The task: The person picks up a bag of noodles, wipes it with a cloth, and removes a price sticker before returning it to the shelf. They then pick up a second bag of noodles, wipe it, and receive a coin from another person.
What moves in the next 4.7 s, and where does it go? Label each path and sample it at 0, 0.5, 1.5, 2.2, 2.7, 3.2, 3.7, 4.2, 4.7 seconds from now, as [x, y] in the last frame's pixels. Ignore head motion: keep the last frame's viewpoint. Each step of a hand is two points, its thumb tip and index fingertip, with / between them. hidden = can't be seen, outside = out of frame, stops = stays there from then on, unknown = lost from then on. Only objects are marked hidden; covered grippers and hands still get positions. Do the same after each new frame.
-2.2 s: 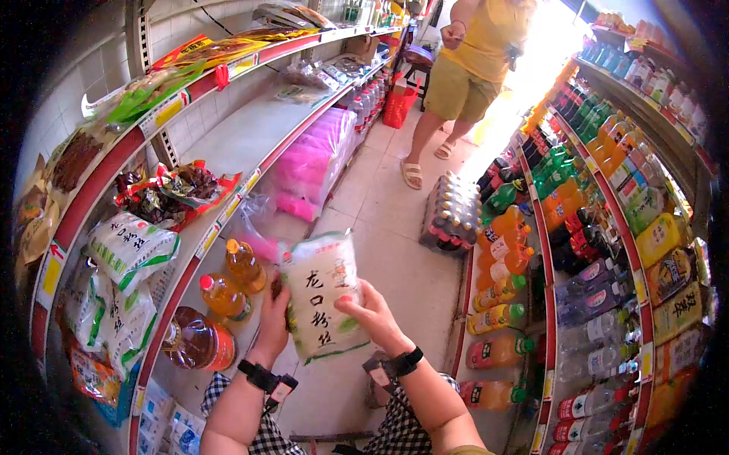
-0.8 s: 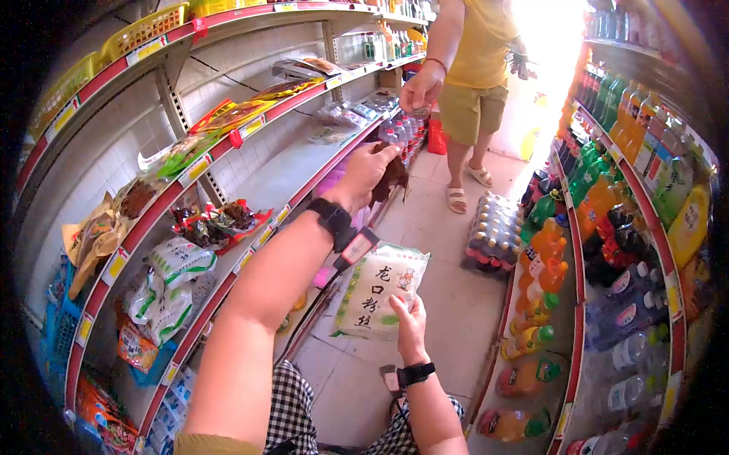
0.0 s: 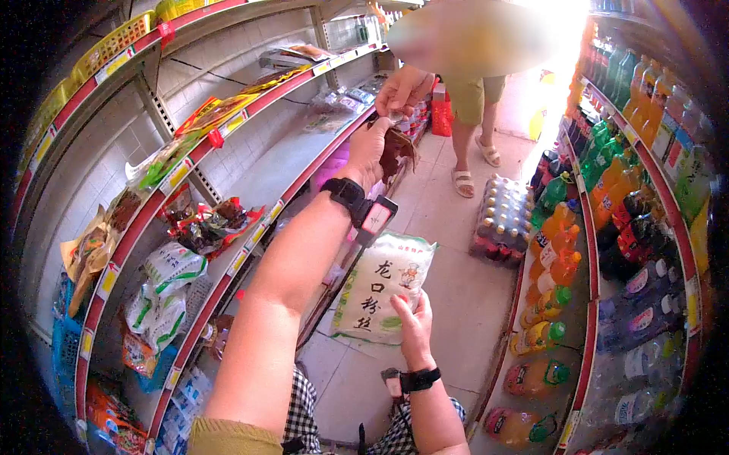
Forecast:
white and green noodle bag: [383, 288] [394, 278] [271, 230] [203, 218] stops
brown cloth: [395, 154] [331, 290] [258, 270] [243, 254] [314, 321] [302, 315] [332, 316] [325, 316] [324, 316]
small silver coin: [387, 119] hidden hidden hidden [315, 302] [294, 288] [294, 290] [309, 304] [306, 307]
left hand: [393, 116]/[399, 122] [328, 262]/[334, 264] [247, 252]/[257, 249] [227, 235]/[232, 235] [308, 303]/[317, 302] [289, 289]/[298, 290] [290, 290]/[295, 290] [303, 301]/[312, 301] [299, 299]/[306, 303]
right hand: [396, 295]/[403, 282] [402, 293]/[409, 279] [334, 296]/[339, 276] [326, 304]/[328, 289] [322, 300]/[325, 292] [317, 311]/[320, 299] [342, 285]/[337, 287] [324, 298]/[327, 292] [324, 298]/[327, 292]

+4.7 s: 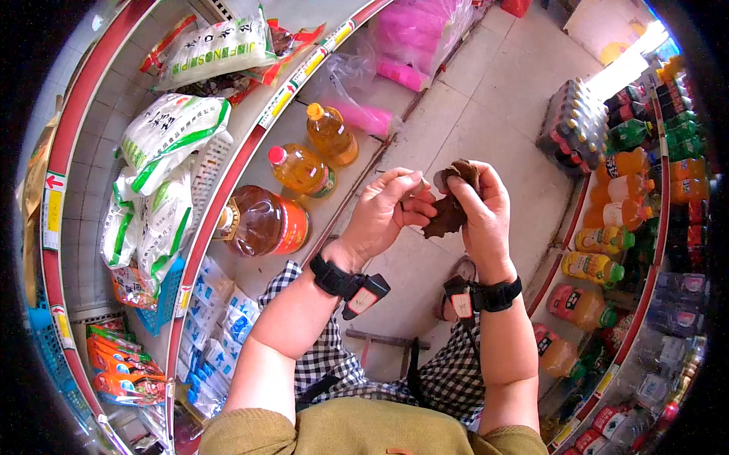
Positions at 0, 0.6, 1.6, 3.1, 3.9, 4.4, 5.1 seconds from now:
brown cloth: [450, 205] [442, 201] [443, 208] [435, 192] [435, 167] [425, 180] [428, 184]
left hand: [408, 171]/[418, 179] [410, 175]/[420, 173] [435, 201]/[434, 194] [421, 179]/[424, 164] [403, 165]/[402, 152] [414, 171]/[410, 156] [412, 174]/[416, 165]
right hand: [455, 175]/[457, 166] [438, 186]/[438, 176] [453, 174]/[455, 158] [439, 186]/[442, 172] [462, 174]/[462, 154] [438, 182]/[453, 178] [436, 188]/[444, 177]

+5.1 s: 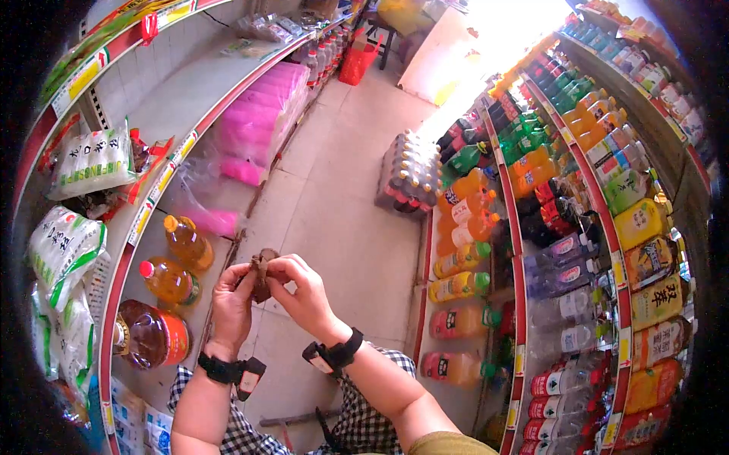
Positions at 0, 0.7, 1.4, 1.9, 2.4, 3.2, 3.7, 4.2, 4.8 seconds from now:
left hand: [251, 270]/[252, 261] [251, 267]/[258, 262] [251, 272]/[260, 264] stops
right hand: [270, 277]/[274, 267] [285, 270]/[288, 262] [279, 277]/[280, 269] [280, 280]/[284, 275] [280, 281]/[281, 273] [280, 275]/[284, 268] [280, 273]/[286, 268] [281, 276]/[287, 270] [281, 280]/[285, 273]

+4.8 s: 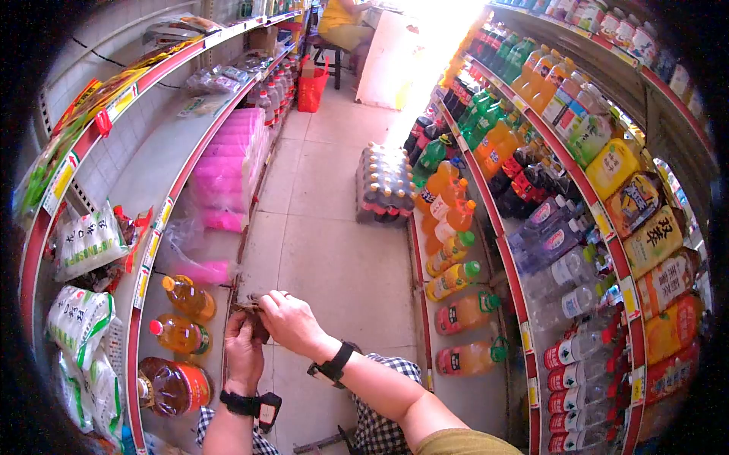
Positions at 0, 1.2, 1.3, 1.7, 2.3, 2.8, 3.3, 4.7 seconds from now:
brown cloth: [256, 317] [259, 322] [258, 323] [256, 313] [256, 320] [256, 316] [258, 317] [272, 326]
left hand: [246, 315]/[247, 307] [250, 311]/[257, 305] [251, 312]/[256, 306] [246, 311]/[249, 307] [246, 312]/[252, 310] [247, 313]/[250, 306] [242, 313]/[251, 304] [262, 322]/[264, 313]

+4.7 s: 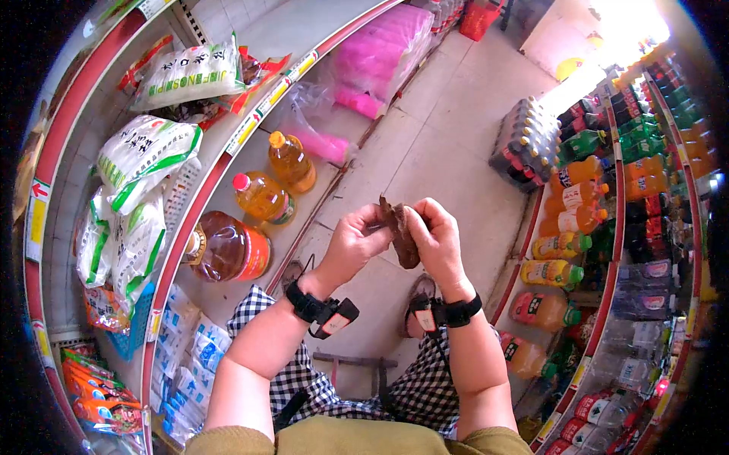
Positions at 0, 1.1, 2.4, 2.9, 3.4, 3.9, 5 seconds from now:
brown cloth: [400, 232] [388, 224] [392, 223] [404, 224] [396, 224] [393, 223] [389, 222]
left hand: [394, 223]/[400, 214] [379, 210]/[385, 205] [379, 203]/[388, 203] [394, 214]/[399, 212] [387, 207]/[392, 203] [383, 214]/[393, 204] [379, 199]/[389, 198]
right hand: [406, 212]/[404, 211] [402, 212]/[401, 215] [407, 210]/[408, 186] [412, 206]/[413, 198] [407, 206]/[408, 194] [404, 209]/[405, 199] [406, 212]/[408, 207]

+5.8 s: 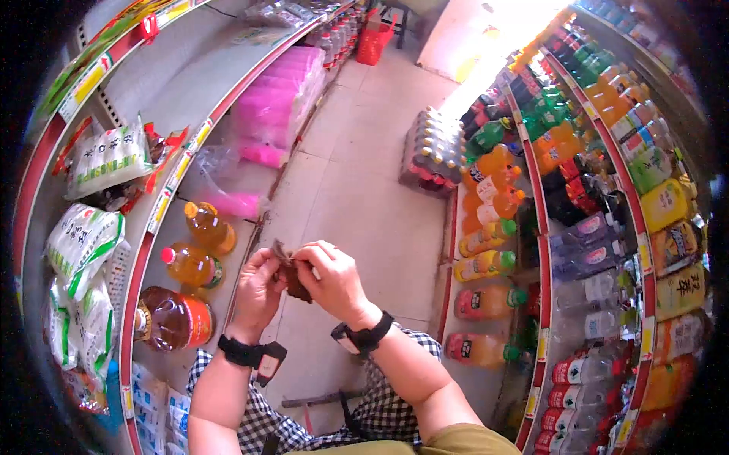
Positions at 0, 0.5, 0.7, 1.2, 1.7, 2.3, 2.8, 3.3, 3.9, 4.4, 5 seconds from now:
brown cloth: [293, 275] [293, 273] [293, 266] [286, 262] [287, 272] [287, 272] [295, 275] [305, 268] [296, 266] [294, 290] [292, 289]
left hand: [274, 254]/[276, 250] [274, 253]/[277, 250] [277, 254]/[282, 250] [274, 256]/[274, 245] [277, 256]/[279, 250] [266, 253]/[273, 247] [279, 259]/[284, 253] [269, 254]/[272, 249] [275, 255]/[279, 254] [262, 245]/[271, 248] [272, 248]/[287, 270]
right hand: [302, 260]/[302, 254] [301, 262]/[302, 256] [302, 261]/[302, 255] [296, 259]/[291, 248] [293, 266]/[292, 253] [311, 248]/[304, 247] [306, 255]/[303, 255] [329, 230]/[314, 228] [298, 256]/[306, 250] [293, 262]/[289, 269] [288, 279]/[290, 274]

